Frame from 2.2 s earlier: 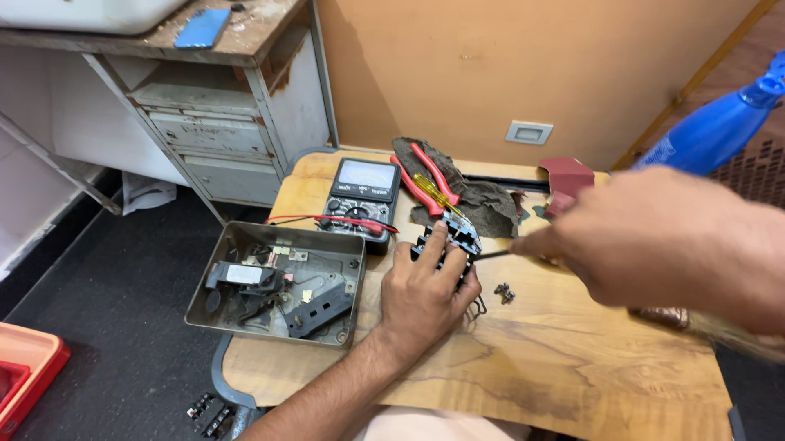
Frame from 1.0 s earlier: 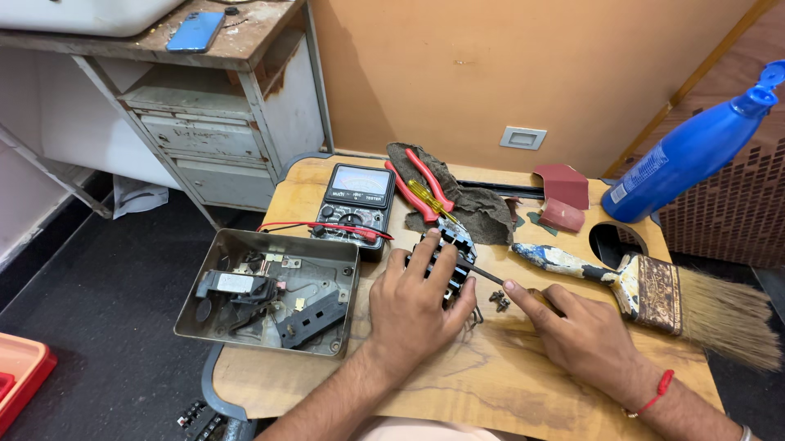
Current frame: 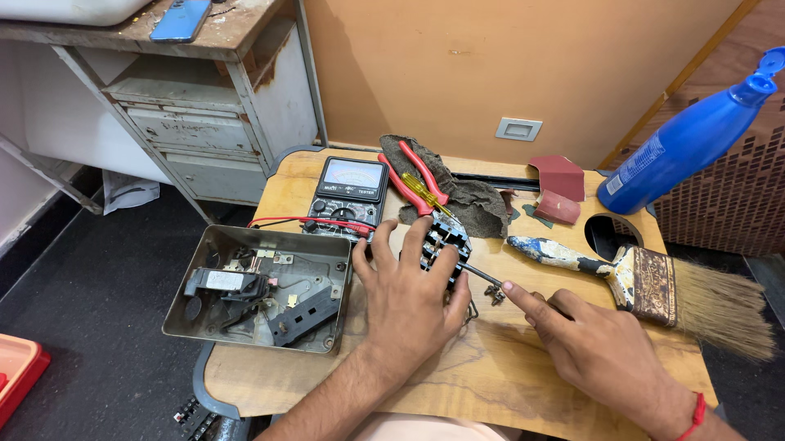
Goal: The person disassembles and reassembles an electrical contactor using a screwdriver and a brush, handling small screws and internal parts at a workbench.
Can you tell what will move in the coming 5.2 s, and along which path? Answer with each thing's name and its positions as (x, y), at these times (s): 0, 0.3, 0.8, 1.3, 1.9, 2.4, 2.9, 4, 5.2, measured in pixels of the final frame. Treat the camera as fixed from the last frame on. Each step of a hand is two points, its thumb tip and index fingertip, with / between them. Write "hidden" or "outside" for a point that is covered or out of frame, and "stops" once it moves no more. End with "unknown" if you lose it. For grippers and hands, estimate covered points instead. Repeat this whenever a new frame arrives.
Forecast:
amber-handled screwdriver: (530, 298) (531, 303) (555, 310) (649, 309) (575, 342) (536, 321) (537, 324) (531, 328) (531, 334)
left hand: (462, 280)/(452, 255) (462, 278)/(455, 250) (462, 283)/(474, 264) (533, 299)/(531, 291) (446, 311)/(438, 254) (438, 303)/(433, 269) (439, 302)/(433, 280) (438, 304)/(432, 280) (448, 314)/(436, 286)
right hand: (539, 334)/(500, 278) (530, 330)/(507, 281) (570, 352)/(541, 298) (658, 344)/(645, 298) (609, 382)/(577, 333) (562, 359)/(526, 312) (567, 362)/(512, 309) (558, 358)/(513, 316) (555, 365)/(509, 320)

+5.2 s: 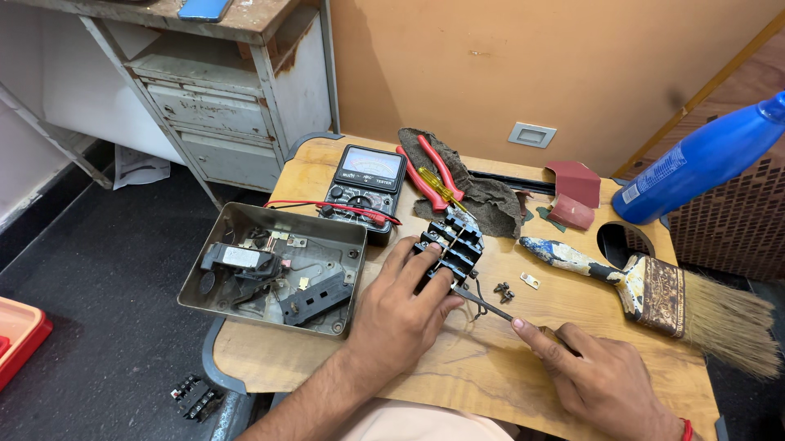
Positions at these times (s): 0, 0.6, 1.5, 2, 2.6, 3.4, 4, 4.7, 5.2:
amber-handled screwdriver: (535, 332) (534, 333) (532, 333) (519, 331) (521, 335) (555, 344) (618, 296) stops
black and blue contactor block: (446, 252) (447, 255) (448, 258) (449, 259) (450, 259) (450, 258) (443, 262) (448, 262) (436, 264)
left hand: (458, 303)/(449, 274) (456, 297)/(446, 281) (458, 301)/(452, 277) (449, 298)/(459, 283) (444, 307)/(458, 285) (466, 300)/(459, 291) (551, 299)/(550, 289) (427, 307)/(473, 217) (477, 284)/(420, 217)
right hand: (557, 364)/(515, 316) (555, 372)/(510, 309) (566, 386)/(522, 323) (533, 365)/(497, 311) (539, 366)/(503, 322) (567, 366)/(544, 329) (610, 329)/(624, 287) stops

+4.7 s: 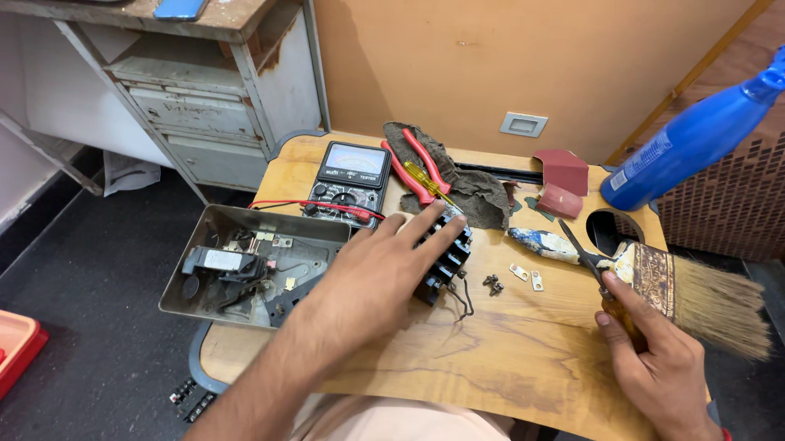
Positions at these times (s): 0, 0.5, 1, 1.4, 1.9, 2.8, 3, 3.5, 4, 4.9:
amber-handled screwdriver: (604, 284) (604, 284) (588, 307) (562, 305) (558, 221) (496, 208) (489, 214) (490, 215) (465, 235) (465, 218)
left hand: (415, 304)/(457, 211) (464, 279)/(405, 213) (417, 312)/(456, 230) (453, 287)/(423, 212) (466, 268)/(429, 210) stops
right hand: (600, 318)/(612, 275) (604, 318)/(617, 274) (593, 337)/(593, 292) (603, 344)/(610, 310) (675, 135)/(643, 147) (656, 126)/(558, 150) (652, 111)/(528, 172) (652, 114)/(544, 183) (559, 175)/(486, 227) (495, 135)/(522, 175)

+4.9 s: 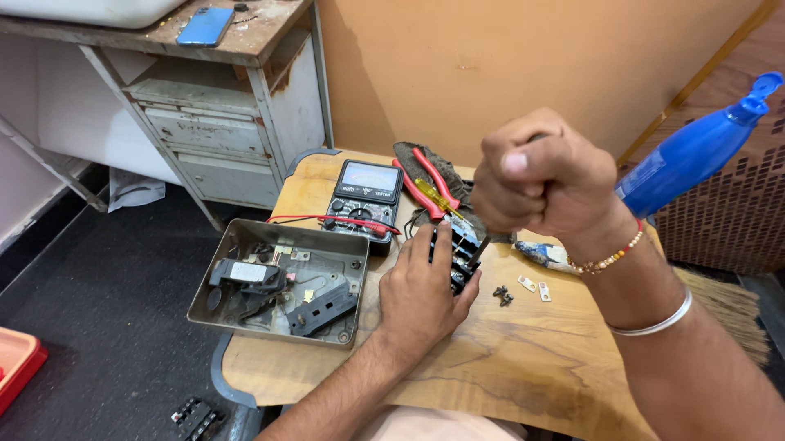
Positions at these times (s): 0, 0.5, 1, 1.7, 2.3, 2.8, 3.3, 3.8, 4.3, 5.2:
amber-handled screwdriver: (494, 225) (511, 224) (497, 225) (506, 227) (496, 222) (505, 217) (504, 219) (503, 230) (494, 236) (487, 233)
left hand: (478, 277)/(446, 225) (489, 277)/(468, 217) (507, 245)/(497, 229) (507, 255)/(489, 240) (502, 248)/(499, 230) (502, 242)/(501, 224) (505, 248)/(498, 233) (507, 255)/(487, 235) (502, 263)/(481, 243) (462, 301)/(455, 222)
right hand: (524, 154)/(544, 188) (564, 172)/(546, 142) (529, 184)/(541, 142) (511, 186)/(530, 152) (540, 177)/(505, 158) (555, 169)/(515, 159) (526, 190)/(520, 159) (510, 199)/(513, 149) (498, 209)/(503, 168) (490, 138)/(532, 196)

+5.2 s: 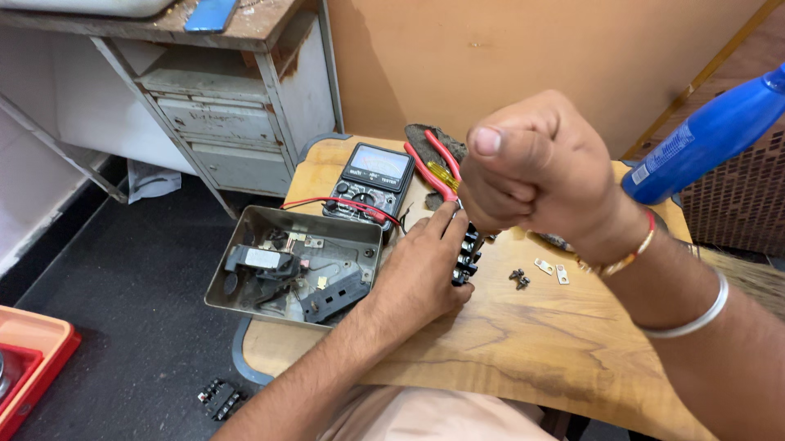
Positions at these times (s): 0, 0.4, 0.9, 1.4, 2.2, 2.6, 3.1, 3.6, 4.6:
left hand: (466, 293)/(459, 212) (481, 289)/(463, 213) (487, 249)/(485, 235) (493, 246)/(483, 229) (502, 252)/(479, 230) (488, 242)/(487, 233) (486, 243)/(482, 227) (492, 243)/(486, 228) (492, 244)/(480, 233)
right hand: (490, 122)/(536, 184) (507, 148)/(546, 128) (520, 196)/(498, 128) (512, 190)/(490, 150) (509, 184)/(513, 135) (514, 188)/(482, 140) (515, 194)/(489, 147) (516, 202)/(491, 145) (508, 172)/(513, 130)

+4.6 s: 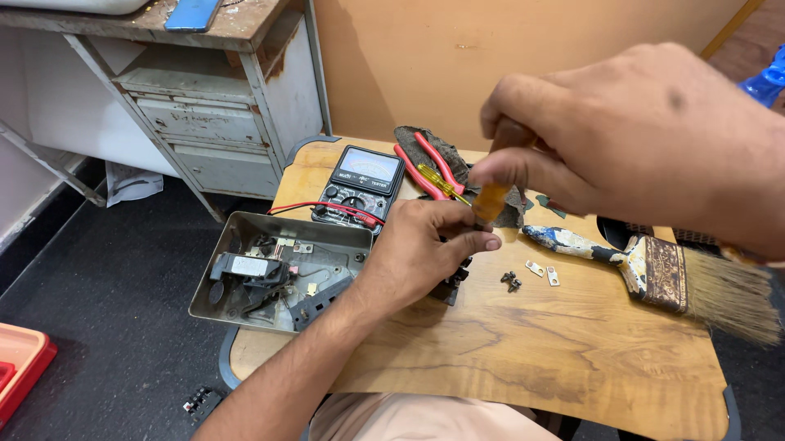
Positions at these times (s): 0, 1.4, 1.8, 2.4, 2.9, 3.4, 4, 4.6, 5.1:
amber-handled screwdriver: (482, 219) (457, 195) (416, 190) (420, 197) (421, 199) (431, 201) (474, 233) (475, 239) (484, 241)
small dark screw: hidden hidden hidden hidden (564, 259) (529, 278) (525, 274) (525, 274) hidden
left hand: (493, 246)/(480, 235) (474, 222)/(467, 210) (443, 219)/(438, 213) (448, 228)/(441, 222) (451, 230)/(445, 221) (459, 236)/(454, 226) (486, 257)/(479, 243) (478, 257)/(480, 245) (486, 271)/(473, 248)
right hand: (511, 173)/(514, 129) (510, 247)/(502, 240) (476, 274)/(453, 263) (472, 271)/(458, 263) (570, 268)/(560, 250) (542, 286)/(529, 270) (517, 193)/(508, 130) (492, 207)/(508, 155) (556, 108)/(505, 153)

